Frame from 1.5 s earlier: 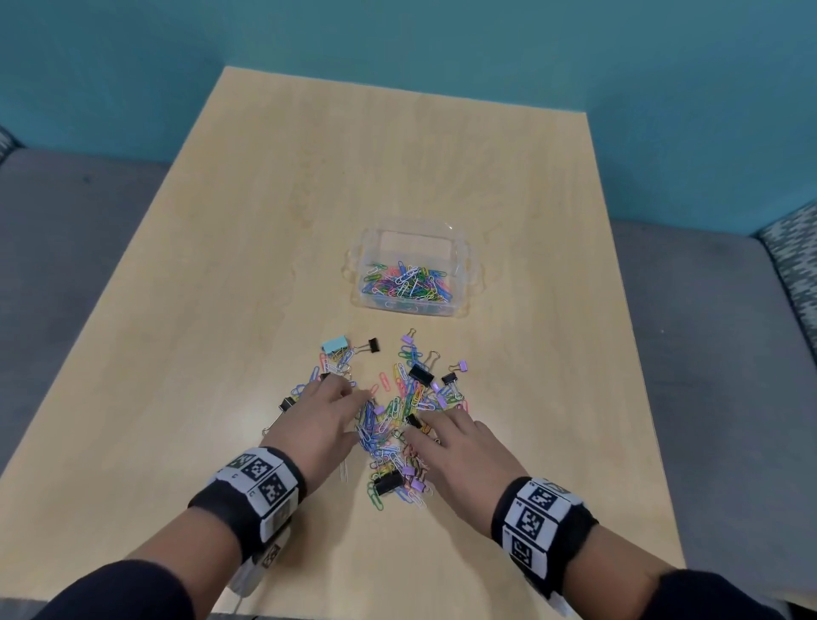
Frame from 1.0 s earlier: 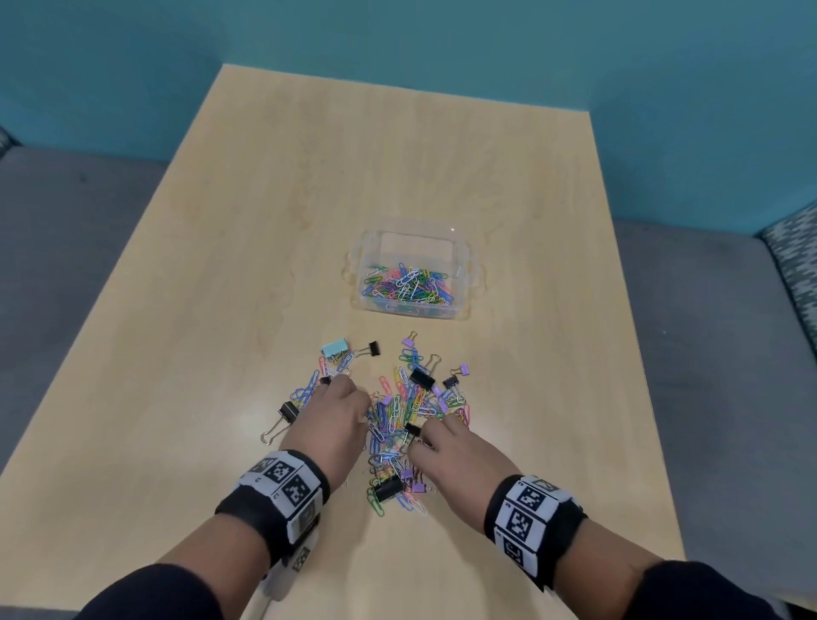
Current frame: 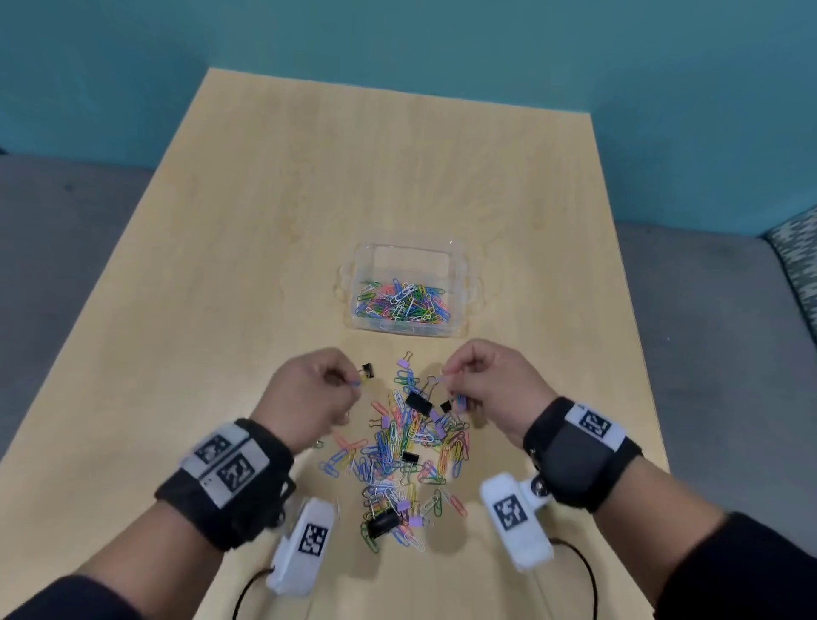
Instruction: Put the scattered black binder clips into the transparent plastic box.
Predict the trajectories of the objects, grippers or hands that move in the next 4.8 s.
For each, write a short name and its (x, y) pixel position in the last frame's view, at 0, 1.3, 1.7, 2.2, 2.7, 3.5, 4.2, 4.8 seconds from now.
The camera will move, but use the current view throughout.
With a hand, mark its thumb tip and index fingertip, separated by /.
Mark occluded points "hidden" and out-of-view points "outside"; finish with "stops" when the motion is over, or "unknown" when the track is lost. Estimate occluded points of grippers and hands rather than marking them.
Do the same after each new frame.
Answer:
small purple binder clip: (416, 520) (416, 520) (416, 520) (416, 520) (416, 520) (416, 520) (414, 523) (454, 490)
bunch of colored paper clips: (387, 458) (387, 458) (386, 463) (390, 463) (388, 460) (388, 460) (387, 483) (396, 494)
left hand: (351, 395)/(353, 394) (312, 528)/(325, 500) (331, 503)/(368, 445) (341, 479)/(362, 461) (351, 448)/(357, 454) (343, 381)/(354, 368) (389, 526)/(362, 527) (389, 519)/(371, 510)
right hand: (446, 386)/(449, 378) (475, 510)/(451, 464) (451, 495)/(423, 454) (477, 483)/(442, 473) (458, 455)/(455, 453) (473, 392)/(457, 374) (419, 545)/(427, 540) (425, 519)/(418, 504)

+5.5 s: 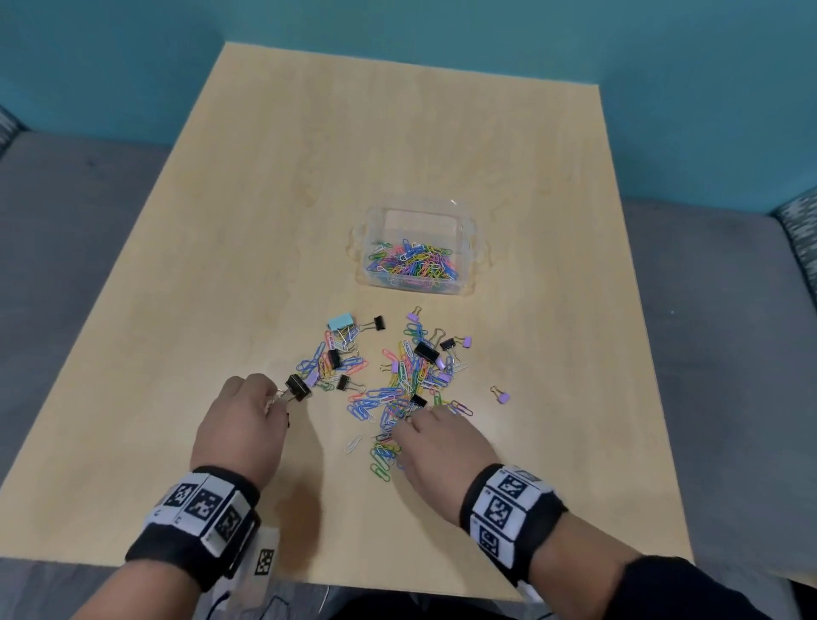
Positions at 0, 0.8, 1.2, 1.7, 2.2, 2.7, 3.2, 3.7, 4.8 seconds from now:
large black binder clip: (297, 386) (284, 390) (281, 390) (277, 391) stops
small black binder clip: (419, 400) (419, 400) (419, 400) (419, 400) (419, 400) (419, 400) (419, 400) (410, 416) (412, 410)
small purple binder clip: (444, 376) (444, 376) (458, 381) (475, 387) stops
bunch of colored paper clips: (388, 414) (388, 414) (388, 414) (388, 414) (388, 414) (388, 414) (402, 436) (399, 423) (393, 406)
left hand: (277, 403)/(275, 400) (282, 403)/(281, 390) (290, 397)/(286, 381) (315, 415)/(312, 407) (356, 448)/(356, 439) (351, 442)/(355, 433) (372, 456)/(377, 421) (387, 442)/(391, 399) (366, 351)/(365, 345)
right hand: (414, 467)/(412, 452) (524, 379)/(525, 378) (475, 422)/(448, 384) (511, 421)/(486, 394) (473, 427)/(452, 399) (464, 444)/(440, 418) (465, 470)/(440, 427) (416, 452)/(415, 416) (469, 362)/(461, 360)

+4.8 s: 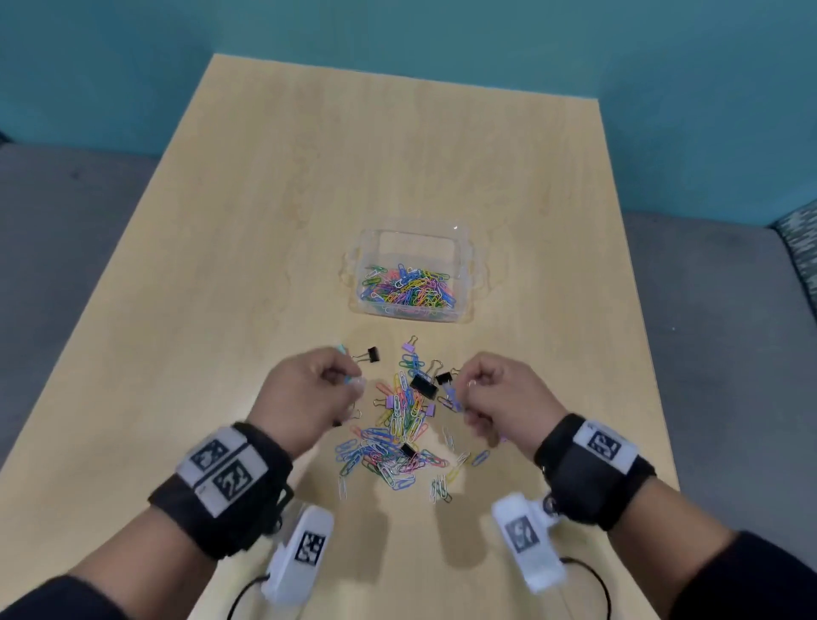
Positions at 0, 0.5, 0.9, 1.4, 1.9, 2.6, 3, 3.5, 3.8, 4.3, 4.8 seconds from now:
small purple binder clip: (302, 417) (302, 417) (302, 417) (302, 418) (301, 419) (321, 439) (306, 431) (288, 421) (285, 418) (280, 412) (280, 412)
left hand: (358, 392)/(357, 386) (366, 307)/(366, 287) (354, 492)/(361, 458) (342, 469)/(330, 435) (273, 427)/(305, 389) (278, 477)/(291, 471) (344, 463)/(318, 462) (288, 431)/(282, 432) (298, 456)/(324, 415) (324, 483)/(332, 460) (369, 484)/(375, 435)
right hand: (468, 403)/(459, 401) (470, 319)/(454, 307) (461, 513)/(446, 456) (457, 509)/(433, 461) (464, 531)/(432, 473) (469, 521)/(441, 473) (469, 522)/(440, 475) (471, 523)/(439, 478) (469, 526)/(439, 480) (437, 533)/(417, 478) (400, 481)/(406, 434)

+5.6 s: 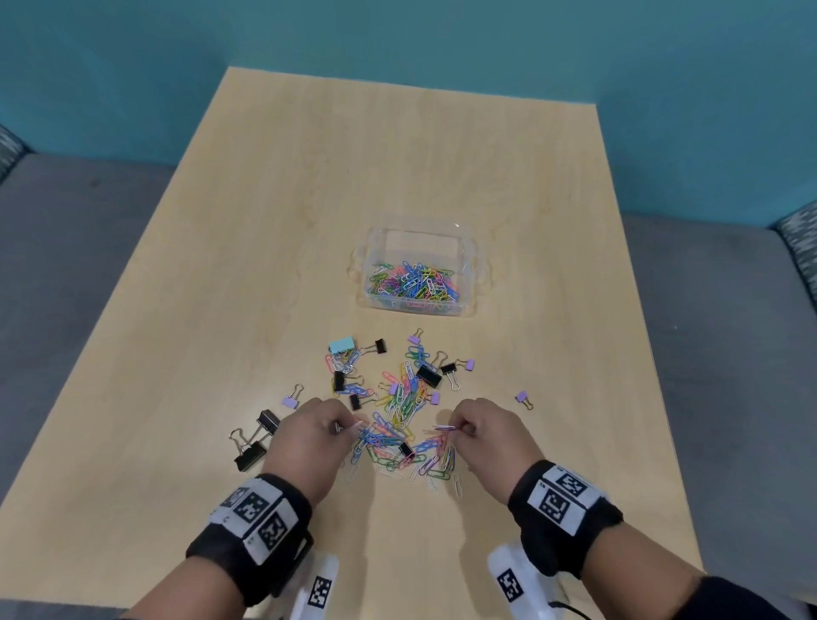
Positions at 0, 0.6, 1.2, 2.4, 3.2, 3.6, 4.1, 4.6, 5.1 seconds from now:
left hand: (359, 427)/(354, 437) (405, 261)/(406, 255) (356, 497)/(351, 436) (350, 426)/(366, 425) (390, 271)/(396, 256) (343, 417)/(352, 399) (346, 444)/(355, 428) (333, 450)/(339, 430) (325, 442)/(332, 422)
right hand: (455, 436)/(454, 442) (439, 270)/(440, 261) (437, 493)/(441, 430) (464, 433)/(457, 437) (446, 271)/(447, 254) (486, 450)/(444, 398) (513, 464)/(484, 393) (488, 424)/(462, 368) (477, 414)/(456, 385)

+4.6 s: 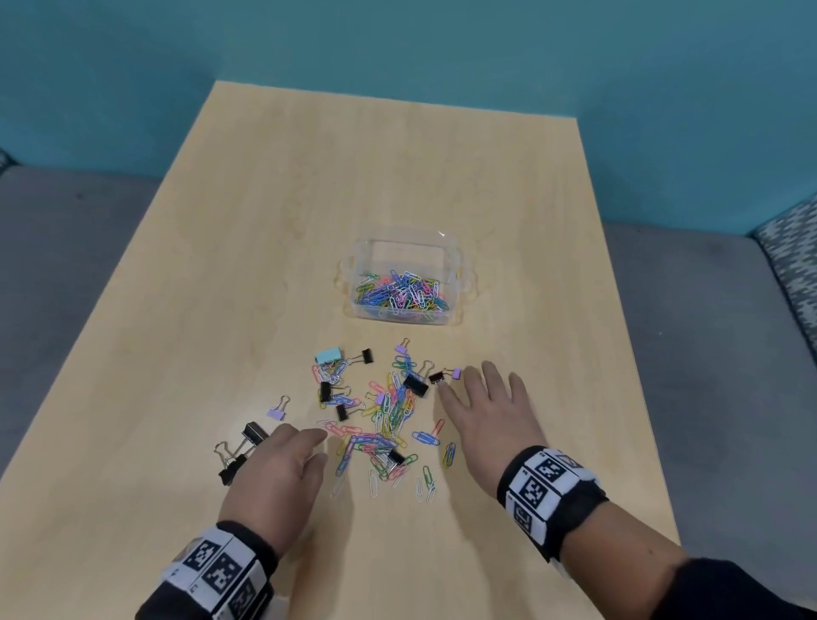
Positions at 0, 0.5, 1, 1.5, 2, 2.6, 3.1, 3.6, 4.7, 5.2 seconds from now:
large black binder clip: (415, 385) (415, 385) (435, 382) (455, 380) stops
teal binder clip: (328, 355) (328, 355) (328, 355) (328, 355) (328, 355) (328, 355) (328, 355) (328, 355) hidden (304, 364)
bunch of colored paper clips: (382, 435) (382, 435) (382, 435) (382, 435) (382, 435) (382, 435) (392, 407) (392, 406) (377, 432) (377, 432)
left hand: (319, 462)/(325, 441) (311, 453)/(318, 433) (336, 425)/(333, 411) (328, 437)/(323, 426) (335, 440)/(344, 425) (302, 399)/(297, 402) (279, 397)/(297, 386) (290, 419)/(307, 399) (307, 371)/(329, 355) (298, 368)/(306, 365)
right hand: (474, 433)/(448, 376) (463, 423)/(442, 393) (441, 405)/(420, 388) (482, 410)/(468, 388) (450, 470)/(431, 444) (433, 488)/(412, 453) (312, 463)/(330, 403) (330, 485)/(346, 429) (407, 514)/(401, 464) (414, 499)/(404, 452)

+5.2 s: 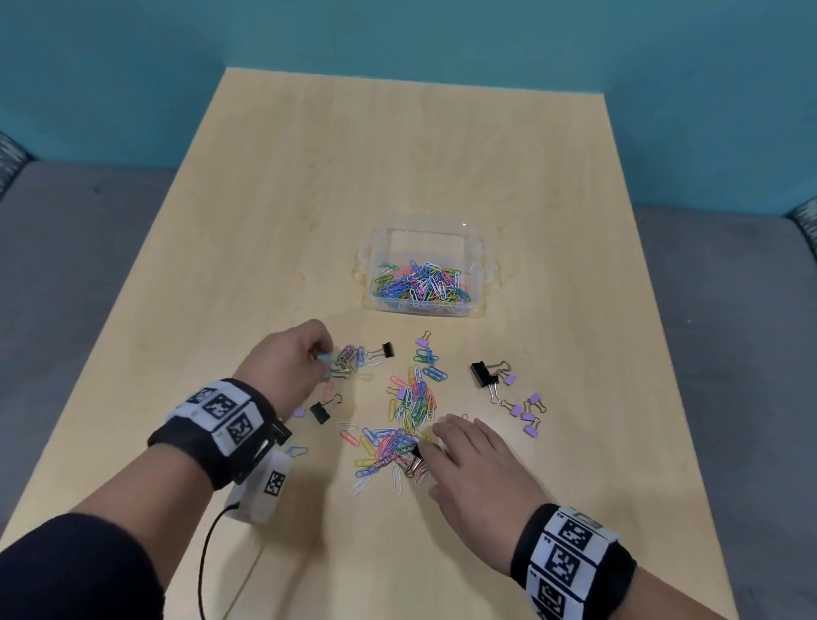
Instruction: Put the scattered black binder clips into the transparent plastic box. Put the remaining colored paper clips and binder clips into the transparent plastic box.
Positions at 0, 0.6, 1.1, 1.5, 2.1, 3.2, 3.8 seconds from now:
teal binder clip: (324, 359) (289, 350) stops
small black binder clip: (388, 349) (388, 349) (376, 352) (366, 363) (347, 382) stops
bunch of colored paper clips: (400, 428) (400, 428) (409, 421) (408, 420) hidden (397, 425) (378, 456)
left hand: (318, 363)/(327, 360) (382, 390)/(365, 346) (394, 404)/(367, 360) (387, 419)/(357, 378) (379, 442)/(368, 415) (380, 514)/(369, 480) (343, 443)/(356, 412)
right hand: (439, 496)/(428, 449) (439, 464)/(431, 428) (444, 445)/(437, 404) (445, 401)/(428, 378) (414, 438)/(395, 397) (459, 468)/(436, 445) (404, 428)/(379, 394)

